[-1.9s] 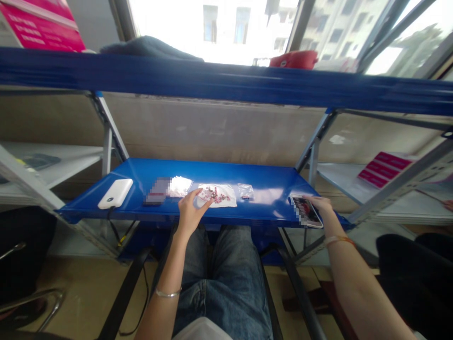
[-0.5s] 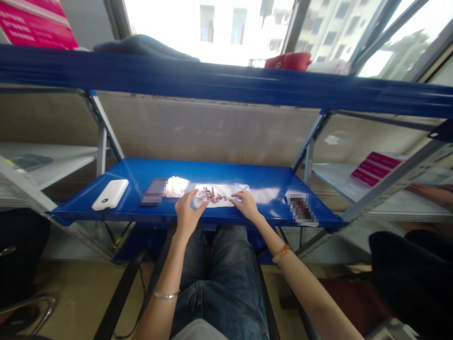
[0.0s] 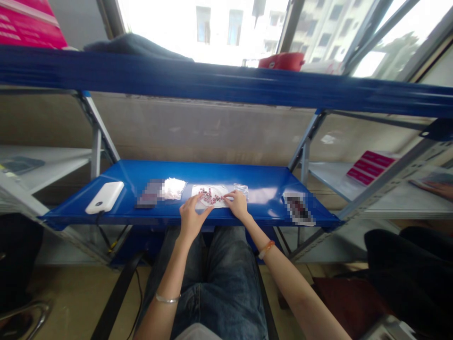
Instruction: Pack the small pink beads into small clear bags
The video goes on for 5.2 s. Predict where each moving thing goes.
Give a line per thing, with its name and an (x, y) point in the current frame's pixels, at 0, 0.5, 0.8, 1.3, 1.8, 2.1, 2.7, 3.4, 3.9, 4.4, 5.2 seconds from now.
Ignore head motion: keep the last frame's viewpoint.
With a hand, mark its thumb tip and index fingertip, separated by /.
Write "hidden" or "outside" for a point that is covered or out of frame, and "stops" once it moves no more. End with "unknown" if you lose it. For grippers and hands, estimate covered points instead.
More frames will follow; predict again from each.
right hand: (223, 197)/(224, 197) (205, 201)/(205, 200) (215, 191)/(213, 189) (220, 197)/(221, 199) (218, 195)/(218, 197) (205, 203)/(206, 202) (216, 197)/(215, 197) (219, 189)/(218, 190) (218, 191)/(214, 190) (221, 198)/(221, 198) (211, 195)/(210, 193)

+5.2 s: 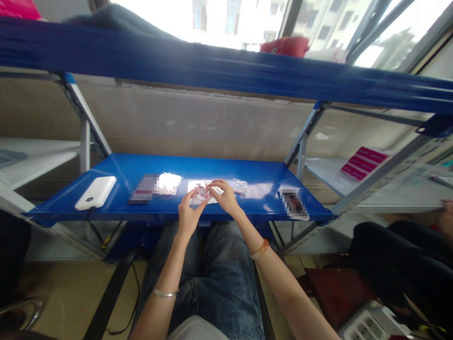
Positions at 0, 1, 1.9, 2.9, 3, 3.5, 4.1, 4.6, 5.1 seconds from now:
small clear zip bag: (197, 200) (193, 202) (193, 202) (196, 200) (195, 201) (193, 201) (199, 203) (201, 210) (202, 203)
left hand: (207, 199)/(199, 190) (200, 197)/(193, 189) (200, 198)/(193, 189) (205, 199)/(197, 189) (204, 199)/(197, 189) (201, 196)/(194, 188) (202, 194)/(197, 185) (196, 192)/(203, 187) (195, 192)/(196, 193)
right hand: (208, 190)/(207, 188) (207, 196)/(208, 195) (217, 195)/(217, 195) (226, 189)/(224, 185) (233, 189)/(231, 184) (304, 211)/(300, 205) (264, 195)/(261, 193) (205, 196)/(202, 196) (211, 191)/(211, 194)

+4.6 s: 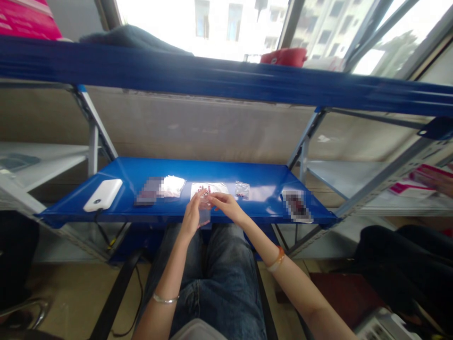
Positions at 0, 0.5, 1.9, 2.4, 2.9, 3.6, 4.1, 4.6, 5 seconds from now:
small clear zip bag: (205, 212) (205, 206) (209, 208) (210, 206) (214, 206) (236, 193) (244, 191) stops
left hand: (199, 194)/(207, 190) (198, 195)/(199, 195) (205, 197)/(205, 198) (209, 198)/(208, 195) (210, 198)/(211, 195) (233, 182)/(234, 185) (240, 186)/(241, 184) (242, 189)/(240, 182) (240, 186)/(239, 182)
right hand: (209, 198)/(205, 199) (214, 194)/(214, 196) (210, 197)/(209, 199) (213, 196)/(213, 197) (214, 197)/(214, 197) (241, 183)/(237, 184) (247, 182)/(247, 179) (249, 185)/(249, 179) (249, 182)/(250, 178)

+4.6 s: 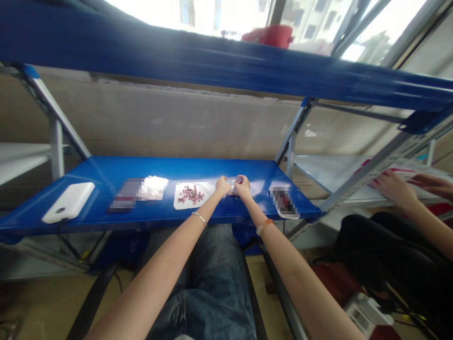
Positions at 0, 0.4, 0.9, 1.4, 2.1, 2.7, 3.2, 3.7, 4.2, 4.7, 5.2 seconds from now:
small clear zip bag: hidden hidden hidden hidden hidden hidden hidden (154, 185) (154, 184) (193, 197) (196, 195)
left hand: (230, 187)/(227, 179) (228, 184)/(227, 179) (230, 189)/(226, 177) (181, 196)/(183, 191) (181, 206)/(184, 201) (180, 201)/(181, 197) (182, 201)/(183, 199) (164, 193)/(156, 185) (159, 190)/(145, 180) (192, 207)/(187, 188) (189, 199)/(181, 191)
right hand: (237, 183)/(237, 176) (237, 180)/(238, 175) (234, 185)/(238, 175) (294, 192)/(289, 190) (302, 198)/(296, 199) (302, 200)/(297, 200) (257, 199)/(252, 199) (191, 205)/(188, 207) (190, 205)/(187, 205) (199, 189)/(199, 192) (205, 189)/(206, 189)

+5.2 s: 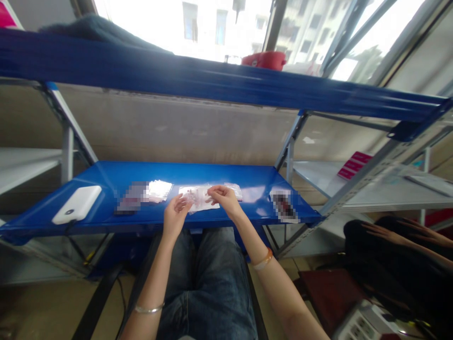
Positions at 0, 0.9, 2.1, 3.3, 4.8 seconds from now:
small clear zip bag: (199, 198) (199, 197) (199, 202) (199, 210) (176, 204)
left hand: (193, 201)/(185, 195) (198, 204)/(199, 200) (197, 206)/(198, 204) (203, 216)/(200, 201) (184, 208)/(177, 199)
right hand: (208, 192)/(209, 193) (201, 201)/(198, 203) (203, 202)/(202, 199) (211, 216)/(207, 209) (273, 204)/(291, 203)

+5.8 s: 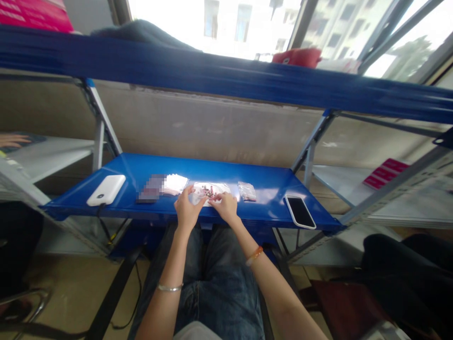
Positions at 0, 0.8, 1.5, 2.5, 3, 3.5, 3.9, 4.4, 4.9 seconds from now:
small clear zip bag: (197, 197) (201, 200) (196, 199) (195, 200) (193, 203) (195, 205) (192, 207) stops
left hand: (205, 197)/(194, 185) (208, 204)/(203, 191) (204, 200)/(195, 190) (203, 200)/(195, 190) (200, 199)/(192, 189) (205, 205)/(199, 193) (201, 205)/(196, 192) stops
right hand: (210, 201)/(214, 201) (212, 194)/(212, 191) (219, 197)/(219, 199) (213, 199)/(216, 199) (214, 199)/(217, 200) (203, 193)/(203, 193) (214, 196)/(214, 197) (214, 199)/(216, 200) (218, 197)/(221, 198)

